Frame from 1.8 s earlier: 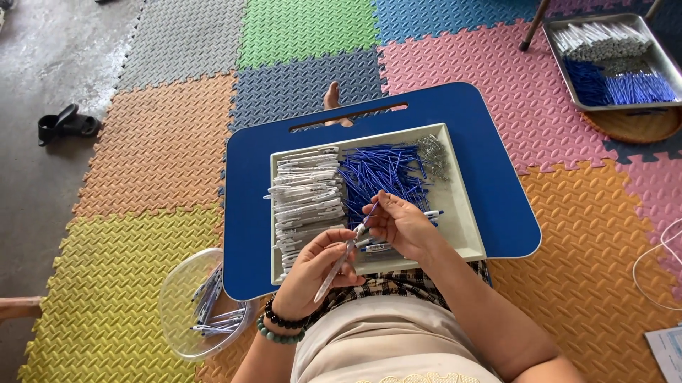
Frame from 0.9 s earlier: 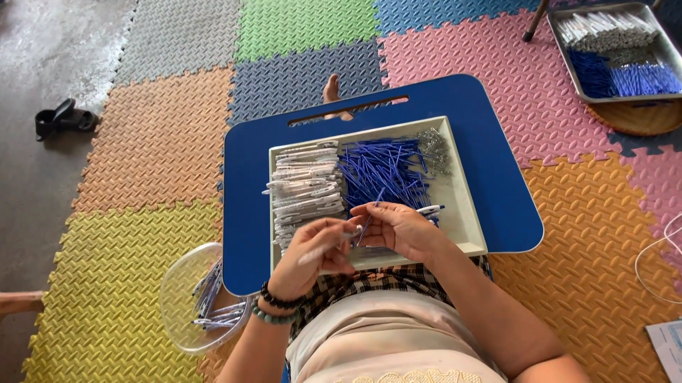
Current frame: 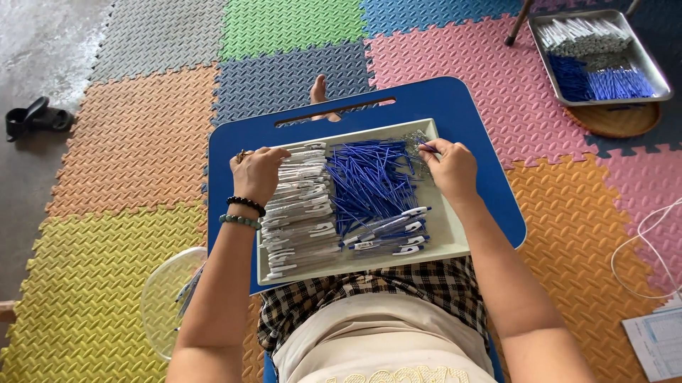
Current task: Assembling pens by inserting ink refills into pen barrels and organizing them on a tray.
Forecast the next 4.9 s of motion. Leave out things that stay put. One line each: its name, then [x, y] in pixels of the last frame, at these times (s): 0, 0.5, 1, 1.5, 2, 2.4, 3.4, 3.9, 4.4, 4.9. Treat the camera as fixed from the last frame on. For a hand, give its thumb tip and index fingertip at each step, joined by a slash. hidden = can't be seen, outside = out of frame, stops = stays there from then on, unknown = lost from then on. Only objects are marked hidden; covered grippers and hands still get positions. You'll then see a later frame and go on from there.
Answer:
clear pen barrel with white clip: hidden hidden hidden [377, 234] [301, 239] [337, 252] [353, 255] [352, 251] [348, 276] [347, 251]
blue ink refill: [428, 149] [400, 230] [400, 231] [415, 189] [452, 194] [393, 232] [395, 260] [387, 280] [396, 228] [405, 203]
left hand: [283, 158]/[287, 157] [291, 177]/[300, 165] [363, 250]/[365, 238] [348, 243]/[350, 235] [263, 219]/[273, 211] [324, 232]/[327, 210] [338, 237]/[343, 217] [342, 236]/[344, 217] [349, 253]/[355, 244] [351, 260]/[356, 242]
right hand: [417, 154]/[424, 152] [400, 235]/[406, 228] [402, 236]/[405, 228] [409, 191]/[403, 187] [461, 182]/[432, 199] [368, 239]/[371, 234] [354, 256]/[363, 256] [355, 258]/[359, 262] [356, 241]/[356, 241] [373, 208]/[366, 208]

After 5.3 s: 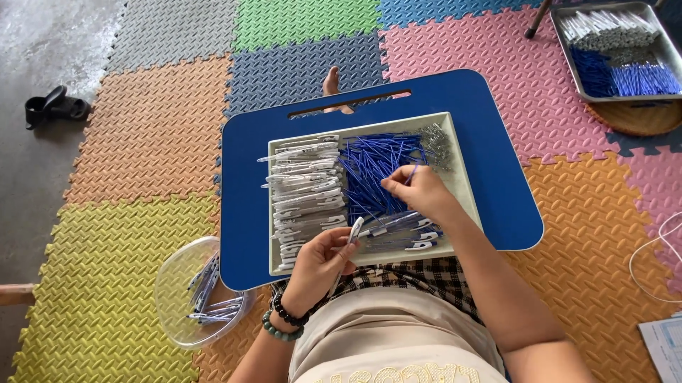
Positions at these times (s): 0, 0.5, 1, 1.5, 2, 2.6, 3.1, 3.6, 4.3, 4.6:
clear pen barrel with white clip: [344, 255] [342, 249] [343, 233] [335, 245] [325, 198] [304, 143] hidden hidden hidden hidden
blue ink refill: hidden hidden hidden [372, 207] [397, 170] [455, 120] [455, 111] [470, 114] [436, 218] [441, 221]
left hand: [354, 245]/[355, 231] [351, 230]/[353, 223] [328, 216]/[347, 222] [330, 235]/[335, 239] [312, 217]/[318, 172] [283, 156]/[288, 152] [271, 145]/[269, 142] [279, 146]/[277, 140] [397, 255]/[404, 238] [395, 252]/[403, 232]
right hand: [386, 185]/[387, 184] [365, 199]/[352, 207] [373, 201]/[361, 207] [390, 188]/[380, 193] [399, 163]/[399, 161] [445, 119]/[450, 121] [444, 117]/[449, 125] [461, 118]/[460, 112] [426, 230]/[427, 215] [427, 229]/[431, 218]

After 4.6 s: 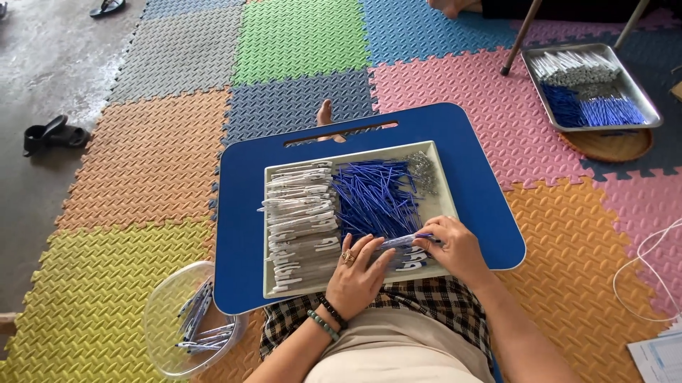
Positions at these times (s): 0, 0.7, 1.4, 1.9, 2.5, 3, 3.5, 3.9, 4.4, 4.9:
clear pen barrel with white clip: [400, 243] [392, 245] [372, 258] [363, 255] [354, 258] [358, 258] [357, 255] stops
blue ink refill: [427, 237] [428, 243] [413, 249] [400, 262] [399, 221] [389, 246] [396, 250] [396, 255] [389, 260] [403, 231]
left hand: [384, 266]/[392, 247] [383, 263]/[369, 234] [367, 261]/[344, 239] [355, 255]/[350, 233] [353, 257]/[349, 225] [359, 258]/[354, 225] [358, 257]/[352, 222] [356, 256]/[353, 221] [356, 257]/[347, 223] [350, 253]/[349, 225]
right hand: [415, 244]/[419, 234] [421, 241]/[422, 237] [401, 254]/[401, 257] [388, 269]/[388, 275] [384, 231]/[386, 229] [363, 256]/[364, 246] [362, 255]/[370, 247] [361, 256]/[371, 252] [359, 257]/[369, 253] [377, 232]/[376, 222]

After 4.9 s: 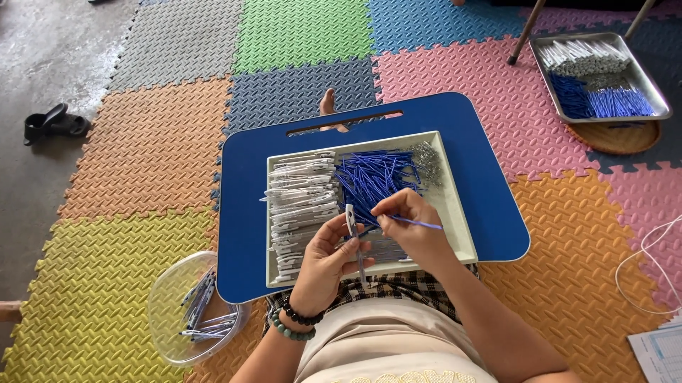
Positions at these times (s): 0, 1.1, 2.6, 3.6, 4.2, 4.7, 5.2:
clear pen barrel with white clip: [356, 246] [349, 256] [333, 238] [297, 164] hidden hidden hidden
blue ink refill: [408, 221] [391, 192] hidden hidden hidden hidden hidden
blue ink refill: hidden hidden [405, 204] [387, 222] [384, 227] [385, 238] [415, 209]
left hand: [355, 243]/[354, 215] [353, 245]/[352, 223] [334, 230]/[337, 210] [290, 175]/[296, 171] [292, 189]/[298, 175] [350, 246]/[353, 243] [356, 247]/[355, 241]
right hand: [382, 223]/[381, 212] [368, 193]/[372, 206] [384, 208]/[383, 200] [386, 225]/[385, 222] [382, 217]/[378, 219] [379, 220]/[379, 223] [395, 198]/[395, 197]

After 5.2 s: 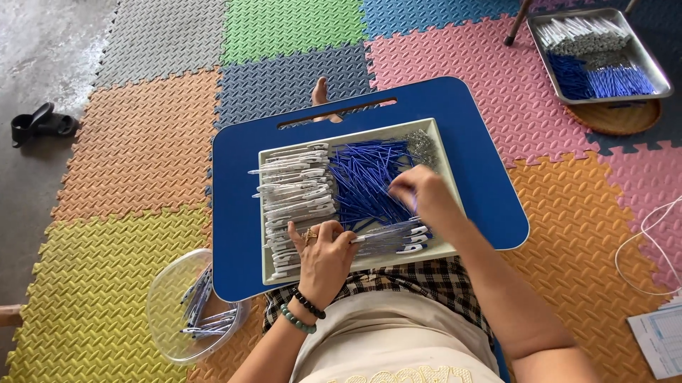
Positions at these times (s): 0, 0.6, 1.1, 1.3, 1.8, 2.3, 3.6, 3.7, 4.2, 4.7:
clear pen barrel with white clip: [382, 232] [324, 228] [341, 236] [348, 238] [353, 238] [353, 232] [343, 256] [339, 250] [329, 237] [319, 244]
blue ink refill: [413, 202] [401, 189] [384, 204] [380, 211] [386, 216] [382, 226] [390, 189] [384, 190] hidden hidden
left hand: [355, 243]/[353, 237] [301, 221]/[301, 208] [321, 214]/[325, 196] [332, 215]/[338, 198] [340, 220]/[344, 196] [344, 221]/[343, 196] [343, 232]/[344, 209] [339, 228]/[345, 210] [335, 211]/[346, 212] [328, 217]/[337, 221]
right hand: [392, 192]/[392, 190] [398, 195]/[397, 181] [366, 221]/[368, 212] [358, 225]/[360, 217] [355, 228]/[360, 222] [353, 228]/[359, 225] [374, 201]/[375, 201] [365, 199]/[370, 187] [355, 203]/[347, 215] [374, 191]/[352, 201]

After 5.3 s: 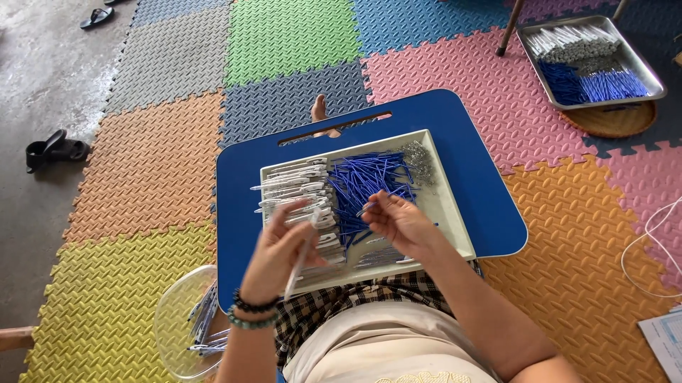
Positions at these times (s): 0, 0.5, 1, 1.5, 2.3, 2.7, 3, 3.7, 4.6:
clear pen barrel with white clip: [302, 255] [294, 174] hidden hidden hidden hidden hidden hidden hidden
clear pen barrel with white clip: hidden [402, 233] [402, 233] [402, 233] [355, 237] [353, 246] [356, 246] stops
blue ink refill: [375, 205] [447, 154] [462, 162] [437, 220] [382, 218] [407, 199] [392, 221] [396, 242] [401, 215]
left hand: [307, 221]/[311, 204] [288, 183]/[297, 179] [262, 179]/[259, 169] [265, 183]/[264, 169] [354, 242]/[365, 222] [351, 245]/[352, 220] [355, 250]/[355, 224] stops
right hand: [385, 192]/[372, 198] [433, 154]/[427, 163] [458, 170]/[445, 163] [433, 226]/[437, 221] [378, 221]/[376, 214] [406, 195]/[385, 217] [366, 241]/[366, 231] [360, 246]/[369, 239] [370, 220]/[370, 210]

